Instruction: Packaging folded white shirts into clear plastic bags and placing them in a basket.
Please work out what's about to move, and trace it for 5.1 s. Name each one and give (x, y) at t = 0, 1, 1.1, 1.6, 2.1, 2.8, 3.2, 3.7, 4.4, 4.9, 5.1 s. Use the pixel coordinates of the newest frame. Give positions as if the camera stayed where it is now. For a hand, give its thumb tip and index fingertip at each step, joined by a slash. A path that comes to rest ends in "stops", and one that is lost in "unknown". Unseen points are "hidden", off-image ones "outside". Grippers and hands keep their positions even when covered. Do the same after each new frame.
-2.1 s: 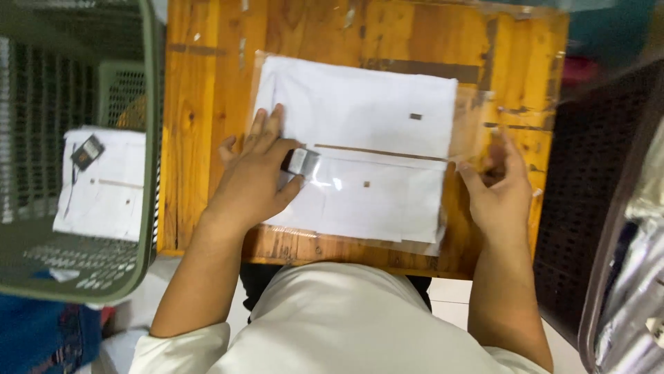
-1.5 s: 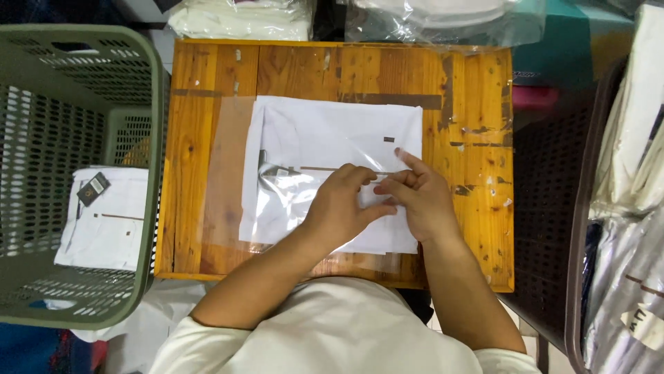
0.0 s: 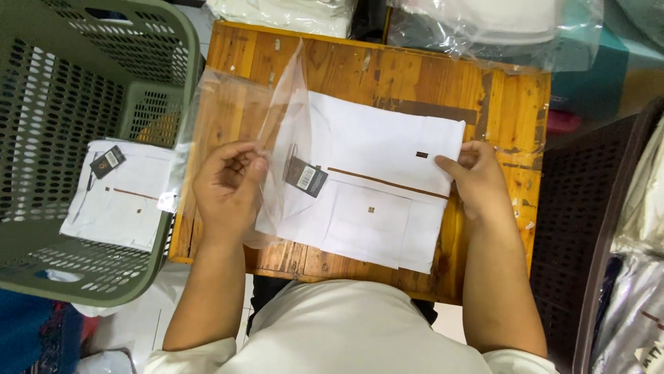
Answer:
folded white shirt with brown stripe and tag: (368, 182) (447, 173) (464, 174) (459, 174) (424, 182) (427, 189) (441, 192) (402, 201) (438, 193) (521, 173) (522, 157)
clear plastic bag: (241, 156) (246, 167) (247, 167) (251, 166) (251, 166) (251, 166) (251, 166) (251, 166) (251, 166) (267, 163) (262, 163)
left hand: (262, 158)/(250, 141) (318, 202)/(309, 162) (315, 211)/(308, 166) (369, 181)/(358, 164) (375, 184)/(367, 155) (365, 184)/(376, 139) (370, 167)/(361, 93) (394, 172)/(397, 116) (414, 145)/(410, 123) (319, 230)/(320, 195) (316, 254)/(311, 215)
right hand: (435, 159)/(459, 150) (493, 202)/(549, 159) (509, 203)/(566, 160) (498, 216)/(525, 199) (513, 195)/(525, 192) (504, 200)/(492, 165) (477, 230)/(482, 182) (414, 211)/(418, 174) (414, 196)/(418, 151) (458, 192)/(476, 145) (466, 198)/(488, 149)

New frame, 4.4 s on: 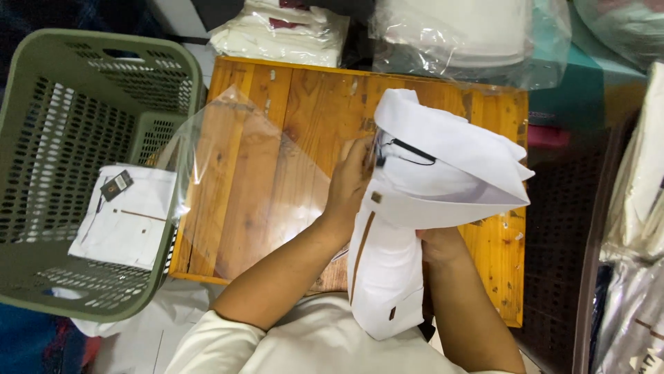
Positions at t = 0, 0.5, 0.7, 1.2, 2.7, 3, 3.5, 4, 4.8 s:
folded white shirt with brown stripe and tag: (415, 203) (490, 183) (492, 168) (476, 179) (405, 225) (402, 215) (387, 219) (391, 203) (423, 213)
clear plastic bag: (244, 185) (260, 181) (256, 182) (250, 162) (249, 152) (255, 147) (256, 136) (257, 146) (263, 142)
left hand: (391, 159)/(389, 140) (311, 245)/(312, 211) (310, 269)/(305, 231) (314, 204)/(319, 201) (311, 186)/(314, 186) (323, 179)/(325, 177) (302, 157)/(307, 157) (299, 161)/(301, 167) (308, 161)/(297, 153)
right hand: (394, 207)/(398, 165) (437, 202)/(452, 158) (444, 207)/(463, 161) (459, 216)/(500, 174) (409, 246)/(417, 211) (409, 237)/(428, 208) (384, 232)/(401, 210) (388, 215)/(408, 190) (418, 211)/(443, 185)

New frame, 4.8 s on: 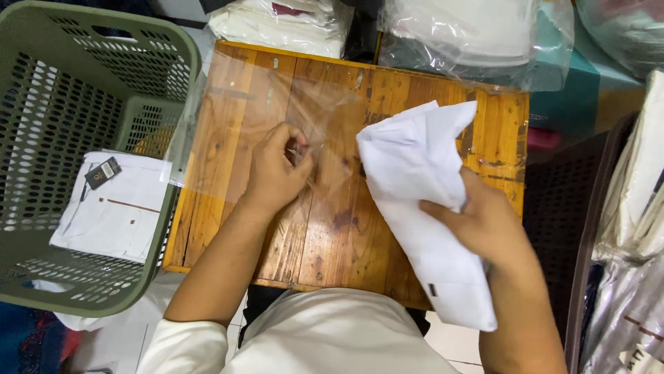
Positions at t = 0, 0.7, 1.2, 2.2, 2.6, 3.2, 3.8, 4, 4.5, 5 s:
folded white shirt with brown stripe and tag: (425, 208) (410, 238) (451, 228) (389, 232) (415, 211) (390, 203) (387, 202) (391, 197) (398, 200) (421, 202)
left hand: (311, 152)/(300, 143) (308, 151)/(324, 128) (355, 209)/(348, 158) (337, 189)/(356, 161) (347, 158)/(350, 143) (345, 163)/(334, 135) (362, 153)/(369, 136) (372, 173)/(368, 133) (372, 190)/(371, 151) (321, 199)/(319, 193)
right hand: (421, 205)/(445, 181) (430, 213)/(412, 182) (442, 224)/(430, 199) (470, 208)/(459, 176) (477, 213)/(467, 180) (448, 192)/(444, 173) (384, 186)/(431, 158) (374, 207)/(422, 158) (393, 200)/(420, 164) (423, 201)/(446, 157)

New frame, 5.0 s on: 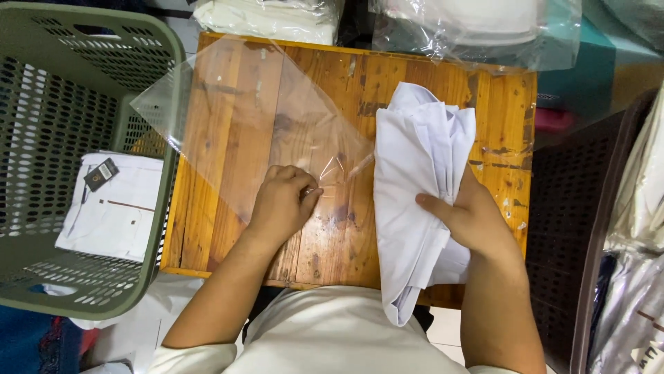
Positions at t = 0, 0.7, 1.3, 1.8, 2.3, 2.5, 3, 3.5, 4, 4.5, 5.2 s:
folded white shirt with brown stripe and tag: (420, 197) (388, 229) (382, 218) (375, 215) (376, 209) (375, 204) (368, 210) (371, 207) (367, 207) (364, 204) (349, 207)
clear plastic bag: (254, 130) (250, 124) (255, 121) (248, 119) (284, 119) (289, 120) (317, 109) (329, 103) (332, 117) (341, 124) (345, 129)
left hand: (318, 195)/(315, 189) (303, 175)/(311, 170) (316, 179)/(312, 161) (309, 156)/(315, 147) (317, 153)/(321, 155) (333, 153)/(336, 151) (369, 160)/(370, 161) (349, 160)/(350, 163) (344, 176)/(353, 170) (305, 180)/(271, 129) (284, 182)/(280, 144)
right hand: (422, 196)/(446, 147) (401, 245)/(392, 213) (392, 233)/(388, 198) (381, 228)/(379, 188) (380, 218)/(382, 167) (377, 213)/(379, 159) (358, 190)/(380, 147) (397, 162)/(404, 168) (403, 159)/(440, 126) (405, 157)/(419, 142) (429, 162)/(439, 136)

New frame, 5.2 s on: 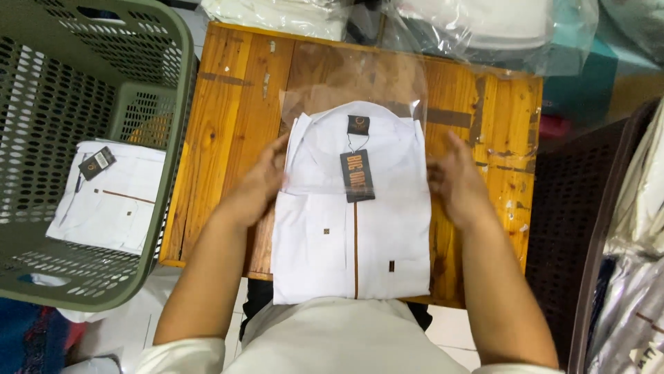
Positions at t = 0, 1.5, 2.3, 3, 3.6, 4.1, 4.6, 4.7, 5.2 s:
folded white shirt with brown stripe and tag: (354, 205) (353, 201) (350, 204) (354, 209) (352, 211) (348, 208) (344, 204) (342, 206) (343, 195)
clear plastic bag: (355, 125) (355, 124) (348, 135) (357, 143) (353, 153) (346, 153) (348, 145) (346, 147) (348, 140)
left hand: (290, 177)/(285, 140) (286, 185)/(281, 164) (288, 190)/(289, 161) (301, 220)/(316, 206) (295, 242)/(314, 224) (285, 221)/(302, 209) (286, 166)/(277, 167) (287, 141)/(278, 141) (281, 123)/(291, 125)
right hand: (436, 161)/(444, 136) (386, 197)/(420, 161) (421, 182)/(419, 161) (409, 199)/(408, 180) (406, 226)/(399, 198) (401, 207)/(392, 193) (423, 159)/(418, 161) (421, 142)/(417, 145) (412, 129)/(407, 135)

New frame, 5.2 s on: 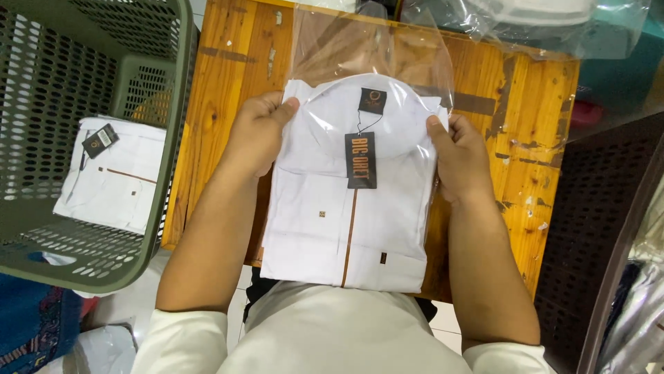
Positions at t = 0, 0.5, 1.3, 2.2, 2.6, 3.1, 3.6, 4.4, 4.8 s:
folded white shirt with brown stripe and tag: (353, 185) (354, 191) (352, 191) (341, 202) (354, 186) (344, 201) (351, 178) (354, 164) (357, 167)
clear plastic bag: (361, 127) (364, 125) (360, 131) (342, 142) (360, 133) (348, 149) (357, 131) (358, 117) (360, 122)
left hand: (289, 105)/(300, 108) (298, 118)/(313, 109) (290, 103)/(315, 108) (287, 217)/(274, 178) (288, 219)/(285, 178) (286, 276)/(257, 194) (281, 224)/(259, 166) (317, 261)/(311, 224) (335, 265)/(318, 222)
right hand: (432, 117)/(426, 123) (456, 110)/(435, 109) (448, 121)/(428, 114) (404, 221)/(419, 181) (409, 213)/(428, 175) (393, 281)/(431, 211) (393, 245)/(443, 185) (415, 244)/(431, 234) (402, 241)/(409, 241)

